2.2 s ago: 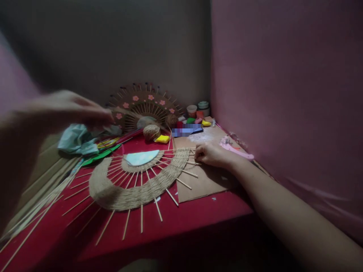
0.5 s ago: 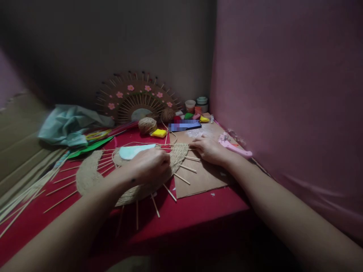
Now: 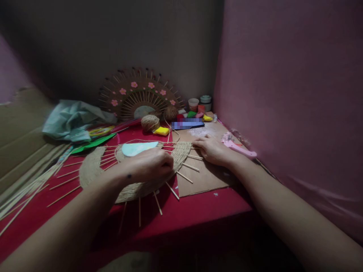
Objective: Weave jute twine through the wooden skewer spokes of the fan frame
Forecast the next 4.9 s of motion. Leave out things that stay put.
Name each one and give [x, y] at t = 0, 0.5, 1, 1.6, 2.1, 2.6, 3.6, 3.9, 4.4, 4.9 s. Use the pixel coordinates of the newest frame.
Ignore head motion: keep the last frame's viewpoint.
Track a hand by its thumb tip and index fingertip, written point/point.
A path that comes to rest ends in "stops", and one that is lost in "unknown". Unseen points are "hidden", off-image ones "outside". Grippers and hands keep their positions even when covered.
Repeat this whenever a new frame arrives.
jute twine strand: [175, 164] [175, 167] [182, 178] [192, 184] [188, 184] [186, 185] [183, 188] [172, 180] [192, 192] [180, 183]
left hand: [168, 168]/[166, 175] [168, 171]/[168, 178] [179, 184]/[180, 190] [192, 195]/[186, 204] [185, 192]/[185, 203] [185, 187]/[183, 198] [179, 191]/[176, 203] [164, 183]/[157, 192] [186, 197]/[186, 207] [174, 189]/[169, 198]
right hand: [198, 148]/[191, 150] [197, 158]/[187, 160] [188, 168]/[183, 172] [188, 169]/[186, 174] [187, 171]/[190, 172] [189, 177]/[190, 173] [185, 175]/[188, 177] [187, 171]/[191, 176] [184, 186]/[192, 181] [188, 175]/[190, 176]

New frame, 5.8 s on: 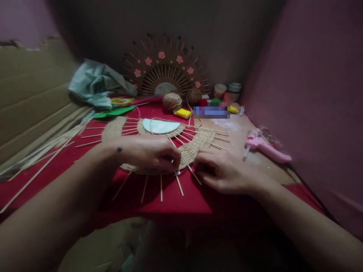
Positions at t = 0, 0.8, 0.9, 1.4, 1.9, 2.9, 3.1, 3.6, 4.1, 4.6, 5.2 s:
semicircular skewer fan frame with woven jute: [160, 145] [152, 146] [152, 147] [151, 147] [152, 148] [153, 149] [153, 148] [153, 149] [148, 151] stops
jute twine strand: [179, 165] [174, 173] [174, 174] [171, 187] [179, 209] [175, 215] [174, 212] [145, 167] [138, 173] [135, 186] [121, 221]
left hand: [174, 169]/[172, 175] [170, 174]/[172, 182] [168, 176]/[167, 184] [166, 194]/[167, 197] [171, 210]/[177, 223] [167, 216]/[170, 235] [162, 215]/[161, 236] [140, 172]/[140, 177] [135, 178]/[132, 182] [130, 191]/[131, 196] [114, 224]/[115, 242]
right hand: [204, 172]/[198, 173] [190, 181]/[176, 182] [189, 181]/[174, 179] [189, 198]/[177, 191] [183, 185]/[186, 189] [173, 185]/[177, 183] [175, 183]/[176, 180] [184, 180]/[183, 182] [182, 182]/[174, 184] [152, 182]/[147, 187] [143, 194]/[147, 192]

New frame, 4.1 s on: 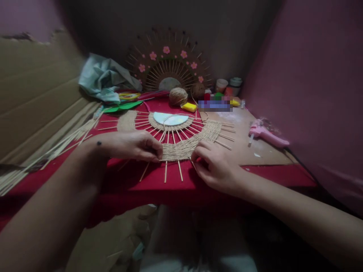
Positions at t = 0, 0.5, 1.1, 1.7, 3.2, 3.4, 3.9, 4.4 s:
jute twine strand: [161, 157] [161, 168] [156, 194] [155, 161] [146, 143] [132, 155] [124, 173] [119, 166]
left hand: [160, 161]/[155, 165] [158, 172]/[158, 176] [151, 196]/[155, 208] [148, 161]/[147, 167] [145, 144]/[143, 147] [131, 157]/[129, 159] [121, 174]/[118, 179] [115, 166]/[119, 171]
right hand: [200, 163]/[194, 164] [174, 165]/[171, 169] [168, 174]/[169, 174] [172, 167]/[173, 173] [174, 158]/[173, 146] [176, 158]/[173, 147] [150, 163]/[144, 170] [141, 158]/[135, 163]

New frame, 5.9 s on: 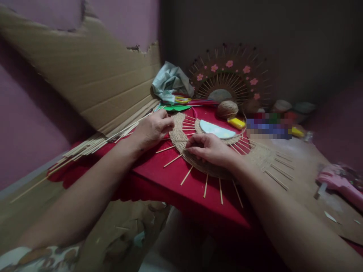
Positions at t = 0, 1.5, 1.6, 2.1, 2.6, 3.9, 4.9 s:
jute twine strand: [173, 128] [159, 126] [157, 127] [156, 134] [158, 135] [169, 139] [154, 153]
left hand: [172, 128]/[172, 129] [157, 127]/[162, 128] [155, 128]/[160, 132] [150, 134]/[155, 136] [155, 129]/[158, 132] [169, 141]/[169, 144] [150, 152]/[149, 156]
right hand: [190, 151]/[187, 151] [168, 136]/[168, 138] [169, 136]/[169, 138] [174, 135]/[172, 136] [176, 141]/[173, 142] [178, 145]/[173, 149] [176, 149]/[172, 149]

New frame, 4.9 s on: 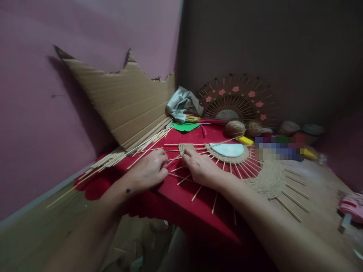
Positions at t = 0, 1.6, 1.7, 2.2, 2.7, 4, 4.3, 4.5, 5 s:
semicircular skewer fan frame with woven jute: [226, 169] [225, 167] [226, 167] [226, 168] [225, 169] [228, 167] [233, 166] [234, 165] [237, 157]
jute twine strand: [168, 168] [169, 148] [168, 147] [170, 147] [177, 144] [177, 142] [176, 140] [177, 140] [176, 132]
left hand: [164, 167]/[163, 170] [165, 147]/[166, 147] [165, 147]/[165, 147] [170, 147]/[170, 148] [174, 145]/[176, 147] [180, 146]/[177, 150] [182, 146]/[180, 148] [179, 146]/[177, 146] [176, 140]/[176, 138]
right hand: [188, 165]/[184, 165] [179, 149]/[178, 148] [180, 148]/[178, 147] [177, 152]/[176, 151] [182, 143]/[180, 144] [179, 142]/[176, 138] [180, 141]/[176, 139] [181, 138]/[177, 138] [185, 123]/[181, 125]

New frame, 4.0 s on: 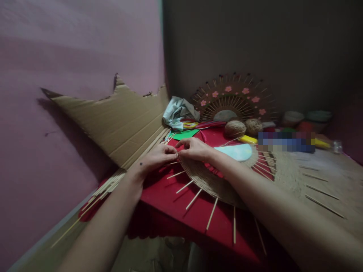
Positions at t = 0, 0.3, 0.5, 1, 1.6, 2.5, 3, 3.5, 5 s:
semicircular skewer fan frame with woven jute: [235, 172] [239, 171] [240, 170] [241, 163] [245, 164] [245, 173] [244, 173] [246, 175] [246, 175]
jute twine strand: [178, 154] [175, 152] [176, 152] [174, 145] [170, 137] [198, 72] hidden hidden [179, 154]
left hand: [181, 158]/[179, 162] [182, 159]/[181, 159] [179, 159]/[178, 159] [175, 153]/[175, 150] [165, 131]/[169, 137] [208, 54]/[214, 62] unknown
right hand: [180, 154]/[176, 149] [180, 153]/[175, 151] [181, 149]/[176, 150] [181, 135]/[178, 137] [186, 139]/[183, 140] [189, 148]/[183, 149] [189, 150]/[184, 151] [188, 152]/[184, 154] [189, 149]/[186, 150]

